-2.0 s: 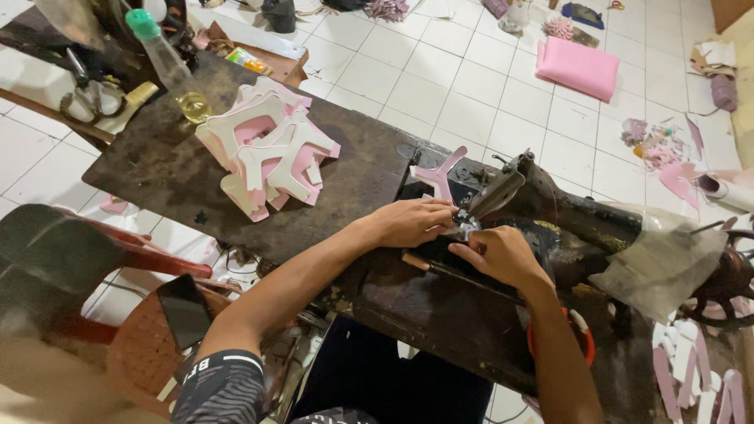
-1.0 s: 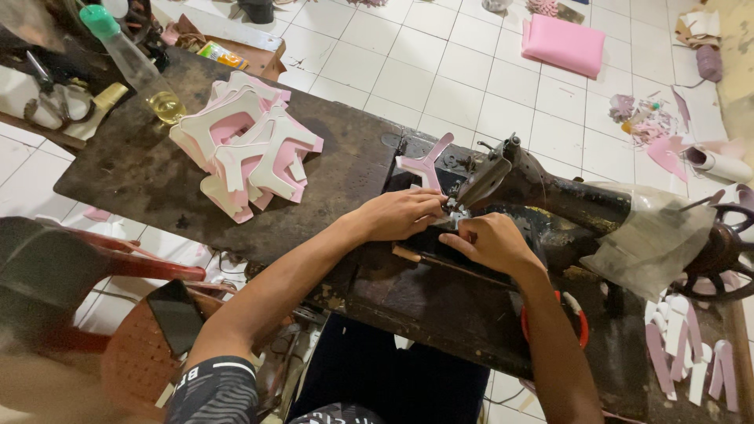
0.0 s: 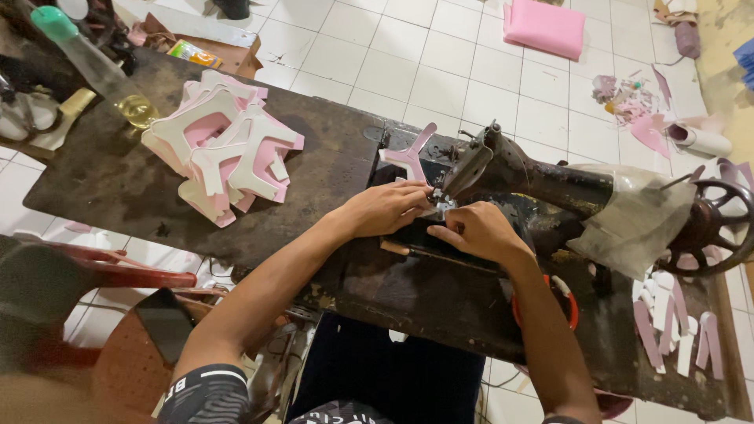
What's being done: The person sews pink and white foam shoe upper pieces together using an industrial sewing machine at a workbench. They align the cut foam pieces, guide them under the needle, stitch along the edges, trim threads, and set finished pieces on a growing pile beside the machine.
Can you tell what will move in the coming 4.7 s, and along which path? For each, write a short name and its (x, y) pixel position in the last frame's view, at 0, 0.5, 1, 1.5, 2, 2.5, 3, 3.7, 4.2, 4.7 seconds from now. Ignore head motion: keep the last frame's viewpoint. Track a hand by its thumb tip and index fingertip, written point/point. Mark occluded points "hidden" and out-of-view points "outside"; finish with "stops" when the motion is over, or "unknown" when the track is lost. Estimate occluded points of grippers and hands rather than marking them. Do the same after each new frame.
pink Y-shaped foam shoe piece with white trim: (410, 157) (417, 159) (433, 157) (403, 207) (410, 218) (428, 241) (484, 231) (461, 200) (437, 165) (403, 200)
left hand: (419, 214)/(426, 199) (416, 219)/(420, 211) (411, 218)/(415, 210) (420, 242)/(428, 225) (416, 213)/(417, 198) (418, 222)/(414, 205) (421, 233)/(425, 205) (419, 215)/(425, 197) (417, 227)/(415, 203) (424, 240)/(422, 229)
right hand: (431, 234)/(459, 235) (468, 207)/(464, 205) (484, 203)/(485, 175) (473, 212)/(469, 194) (468, 209)/(463, 195) (461, 211)/(457, 215) (465, 211)/(460, 206) (463, 206)/(458, 201) (467, 210)/(460, 207) (465, 210)/(460, 216)

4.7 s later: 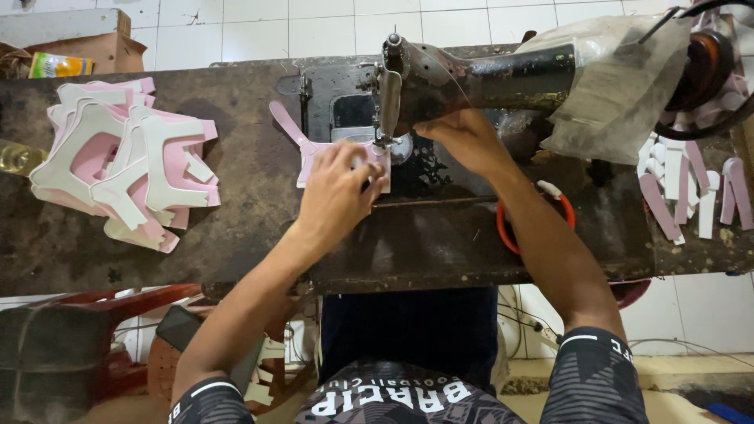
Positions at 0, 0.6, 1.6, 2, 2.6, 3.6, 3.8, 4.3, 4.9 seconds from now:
pink Y-shaped foam shoe piece with white trim: (326, 155) (322, 160) (323, 165) (320, 125) (319, 107) (320, 99) stops
pink and white foam shoe upper piece: (173, 160) (173, 160) (173, 160) (173, 160) (173, 160) (236, 178) (391, 238) (386, 224) (390, 219)
left hand: (383, 183)/(376, 171) (386, 178)/(373, 161) (396, 176)/(376, 155) (373, 162)/(369, 133) (373, 153)/(373, 95) (236, 172)/(222, 150) (367, 218)/(360, 196) (373, 195)/(370, 178) (383, 195)/(381, 180)
right hand: (423, 129)/(422, 137) (422, 130)/(418, 131) (418, 130)/(414, 128) (414, 135)/(419, 139) (733, 11)/outside (362, 237)/(365, 185) (375, 226)/(382, 183) (436, 189)/(434, 222) (457, 210)/(416, 251)

